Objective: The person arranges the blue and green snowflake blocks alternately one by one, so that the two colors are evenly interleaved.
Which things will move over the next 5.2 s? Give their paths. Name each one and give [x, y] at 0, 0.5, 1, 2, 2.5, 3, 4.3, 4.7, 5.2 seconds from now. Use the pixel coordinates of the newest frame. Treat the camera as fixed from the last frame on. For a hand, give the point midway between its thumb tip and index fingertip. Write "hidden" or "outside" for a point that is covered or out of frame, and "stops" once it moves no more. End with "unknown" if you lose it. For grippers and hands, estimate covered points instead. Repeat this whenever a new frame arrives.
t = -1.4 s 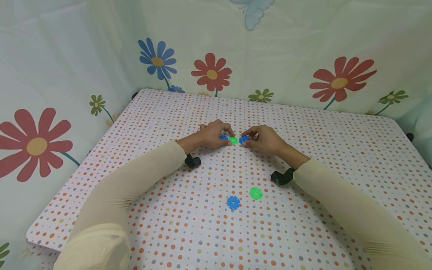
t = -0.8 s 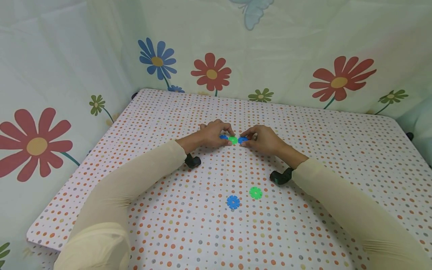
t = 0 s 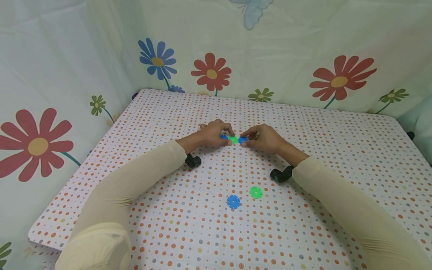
left hand: [242, 140] [242, 140] [242, 140] [242, 139] [242, 140] [242, 139] [253, 139] stops
right hand: [252, 140] [255, 140] [254, 141] [254, 140] [254, 140] [255, 139] [265, 193] stops

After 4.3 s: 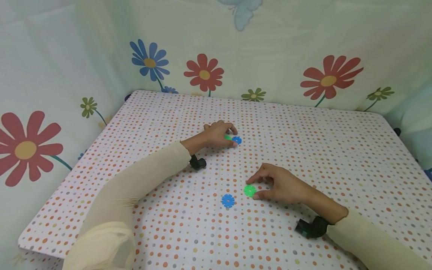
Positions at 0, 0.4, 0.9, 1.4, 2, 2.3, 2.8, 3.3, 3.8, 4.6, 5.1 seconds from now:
green snowflake block: [250, 191] [250, 192] [250, 193] [250, 193] [252, 193] [251, 194] [251, 197] [251, 193] [251, 193] [253, 175] [253, 155]
right hand: [259, 191] [259, 193] [260, 194] [259, 194] [261, 194] [260, 194] [261, 197] [258, 194] [259, 192] [262, 175] [262, 155]

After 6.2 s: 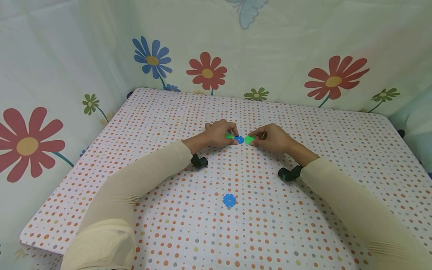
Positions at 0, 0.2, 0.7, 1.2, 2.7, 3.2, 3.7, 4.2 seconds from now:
left hand: [247, 140] [247, 140] [247, 140] [247, 140] [257, 138] stops
right hand: [260, 140] [260, 140] [260, 140] [260, 140] [261, 139] [261, 140] [237, 194] [237, 202]

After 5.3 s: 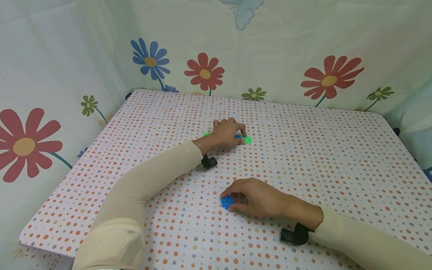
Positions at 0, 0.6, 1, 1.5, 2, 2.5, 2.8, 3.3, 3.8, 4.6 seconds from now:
blue snowflake block: [227, 202] [243, 178] [262, 151] [263, 139] [262, 139] [258, 139] stops
right hand: [234, 203] [251, 179] [270, 151] [272, 139] [271, 138] [269, 139] stops

